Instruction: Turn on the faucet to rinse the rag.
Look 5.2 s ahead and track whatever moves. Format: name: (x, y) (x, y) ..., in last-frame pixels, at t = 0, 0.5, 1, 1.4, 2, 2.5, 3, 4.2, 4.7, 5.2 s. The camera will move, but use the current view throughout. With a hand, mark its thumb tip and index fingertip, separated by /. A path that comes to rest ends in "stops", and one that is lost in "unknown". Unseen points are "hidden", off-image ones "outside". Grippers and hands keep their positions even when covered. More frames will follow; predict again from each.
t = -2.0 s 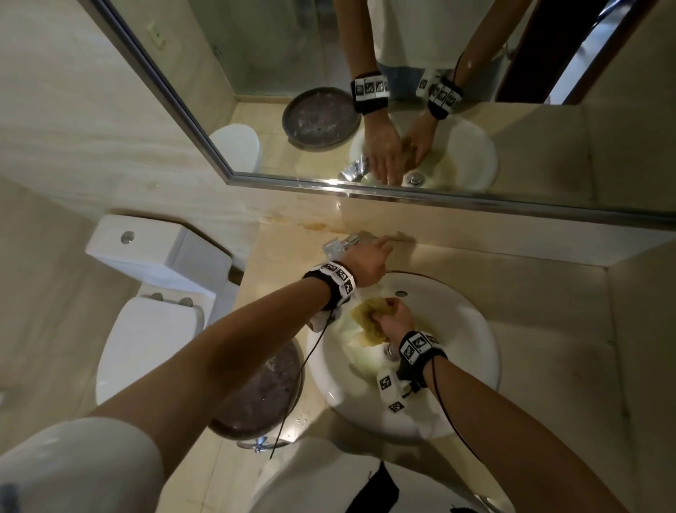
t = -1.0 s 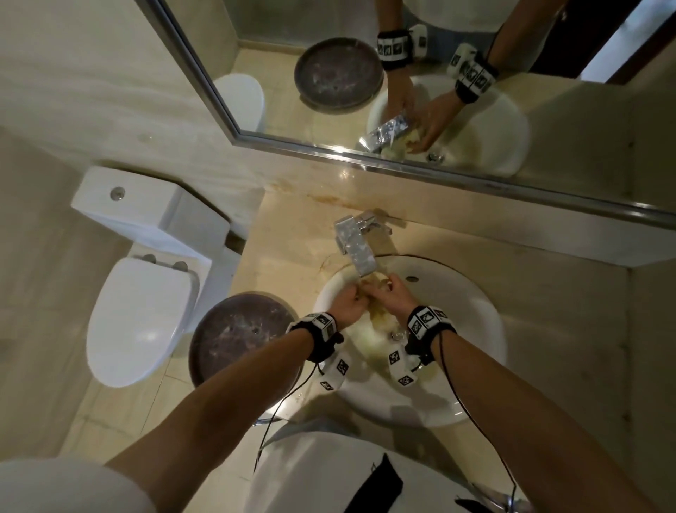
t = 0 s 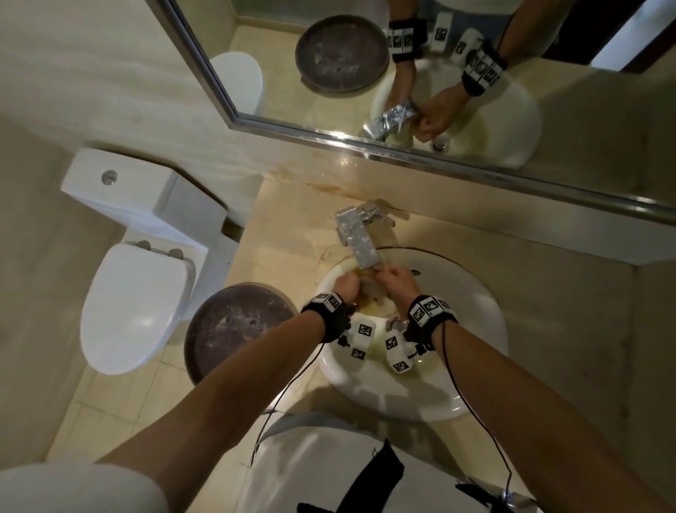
left hand: (359, 277)/(368, 288) (362, 260)/(370, 271) (358, 290)/(358, 297) (369, 297)/(374, 284) (383, 275)/(381, 284) (380, 265)/(383, 269) (382, 289)/(383, 284) (359, 283)/(363, 273) (368, 274)/(389, 287) (373, 268)/(381, 271)
right hand: (370, 274)/(374, 282) (388, 262)/(377, 279) (379, 278)/(371, 269) (375, 256)/(360, 267) (375, 257)/(362, 276) (381, 262)/(368, 282) (381, 268)/(371, 275) (364, 275)/(366, 279) (368, 261)/(373, 275) (385, 270)/(381, 278)

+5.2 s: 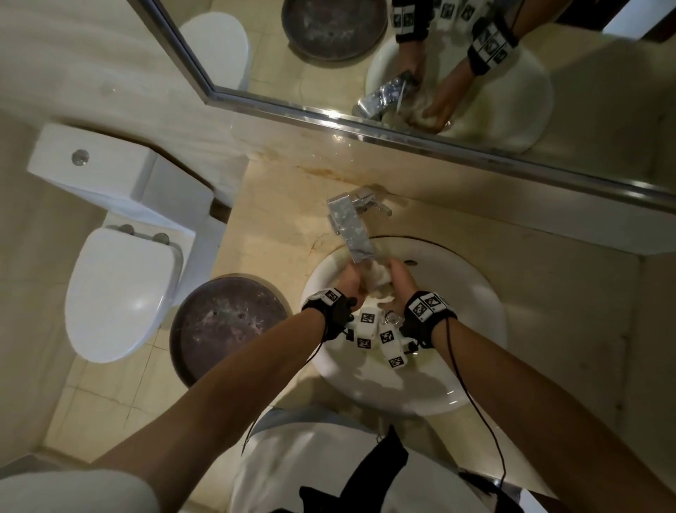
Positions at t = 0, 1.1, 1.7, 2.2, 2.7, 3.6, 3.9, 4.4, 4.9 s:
yellow rag: (375, 278) (371, 290) (364, 296) (375, 287) (370, 296) (369, 290) (372, 290) (360, 292) (373, 289)
left hand: (368, 259)/(376, 263) (378, 282)/(375, 273) (369, 286)/(376, 286) (382, 279)/(381, 279) (387, 275)/(380, 272) (376, 268)/(388, 283) (375, 272)/(378, 276) (359, 278)/(366, 270) (379, 261)/(388, 276)
right hand: (381, 261)/(377, 269) (363, 265)/(359, 279) (371, 268)/(367, 265) (380, 259)/(369, 272) (373, 246)/(359, 274) (373, 256)/(361, 267) (378, 274)/(375, 273) (362, 265)/(363, 266) (371, 262)/(378, 260)

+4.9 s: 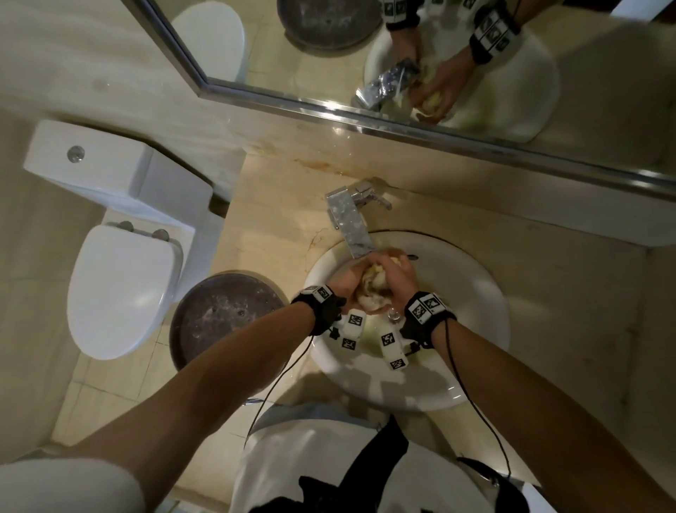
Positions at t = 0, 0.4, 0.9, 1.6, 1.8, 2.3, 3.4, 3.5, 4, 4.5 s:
yellow rag: (373, 285) (383, 286) (382, 278) (386, 309) (386, 312) (397, 300) (392, 308) stops
left hand: (379, 256)/(388, 272) (385, 265)/(383, 276) (374, 272)/(375, 281) (379, 316)/(381, 291) (376, 317)/(375, 291) (366, 314)/(380, 290) (376, 304)/(372, 300) (374, 314)/(375, 294) (389, 320)/(381, 316) (379, 322)/(380, 306)
right hand: (370, 257)/(378, 255) (385, 265)/(368, 279) (378, 265)/(381, 274) (384, 321)/(390, 291) (386, 322)/(396, 293) (399, 312)/(408, 285) (393, 322)/(402, 293) (391, 324)/(395, 288) (391, 329)/(397, 304) (388, 332)/(400, 299)

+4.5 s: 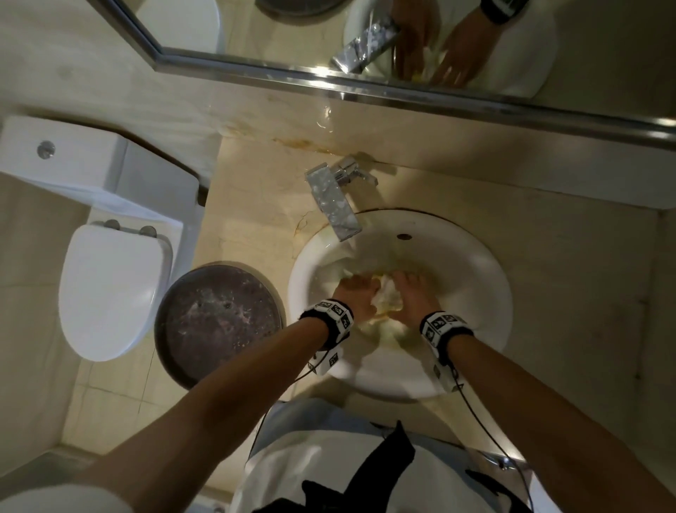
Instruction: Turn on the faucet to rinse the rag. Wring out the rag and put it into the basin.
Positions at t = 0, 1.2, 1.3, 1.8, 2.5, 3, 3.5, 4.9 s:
yellow rag: (387, 296) (384, 298) (384, 299) (388, 296) (396, 301) (404, 302) (409, 303) (453, 330)
chrome faucet with lever: (335, 194) (335, 194) (335, 194) (335, 194) (335, 194) (324, 181) (325, 175) (334, 205)
left hand: (373, 307)/(374, 290) (366, 306)/(372, 297) (367, 311)/(375, 302) (373, 291)/(371, 290) (398, 291)/(410, 280) (383, 210)/(392, 164) (371, 211)/(370, 196) (458, 307)/(449, 265)
right hand: (384, 316)/(395, 281) (391, 313)/(395, 284) (388, 322)/(387, 282) (385, 283)/(391, 293) (395, 264)/(379, 275) (396, 281)/(396, 287) (419, 277)/(416, 283) (504, 242)/(467, 287)

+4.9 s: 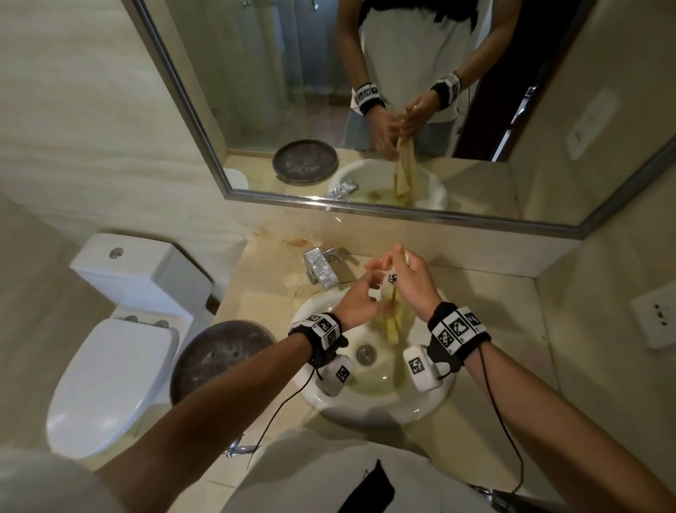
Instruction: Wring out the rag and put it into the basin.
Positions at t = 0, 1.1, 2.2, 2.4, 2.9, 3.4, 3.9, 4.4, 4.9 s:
yellow rag: (391, 309) (420, 288) (395, 314) (390, 303) (387, 312) (377, 302) (388, 307) (383, 311) (380, 311)
left hand: (394, 302)/(388, 282) (366, 315)/(372, 328) (381, 332)/(374, 305) (396, 345)/(390, 310) (369, 336)/(359, 313) (380, 309)/(373, 302) (376, 295)/(377, 281) (386, 323)/(396, 310) (386, 336)/(388, 324)
right hand: (397, 243)/(387, 269) (446, 193)/(426, 200) (378, 289)/(394, 286) (400, 267)/(402, 272) (434, 285)/(427, 284) (384, 289)/(377, 273) (384, 281)/(385, 282) (378, 276)/(369, 283) (374, 278)/(373, 295)

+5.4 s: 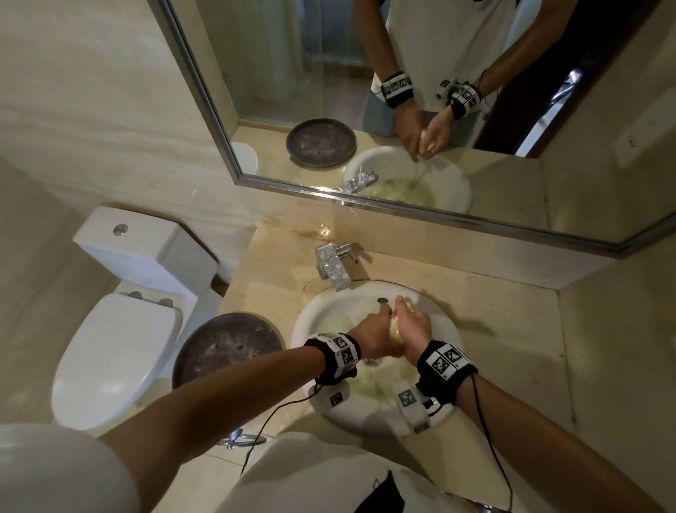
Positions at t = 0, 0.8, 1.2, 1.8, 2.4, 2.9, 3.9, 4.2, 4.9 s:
left hand: (403, 352)/(390, 312) (396, 348)/(392, 307) (394, 345)/(391, 339) (397, 354)/(393, 343) (386, 348)/(383, 330) (383, 344)/(383, 318) (394, 353)/(390, 346) (383, 352)/(381, 333) (378, 352)/(379, 332)
right hand: (397, 296)/(393, 310) (399, 304)/(393, 305) (397, 282)/(400, 310) (405, 286)/(402, 308) (417, 313)/(400, 320) (413, 305)/(398, 314) (402, 297)/(402, 313) (408, 307)/(399, 316) (413, 322)/(400, 324)

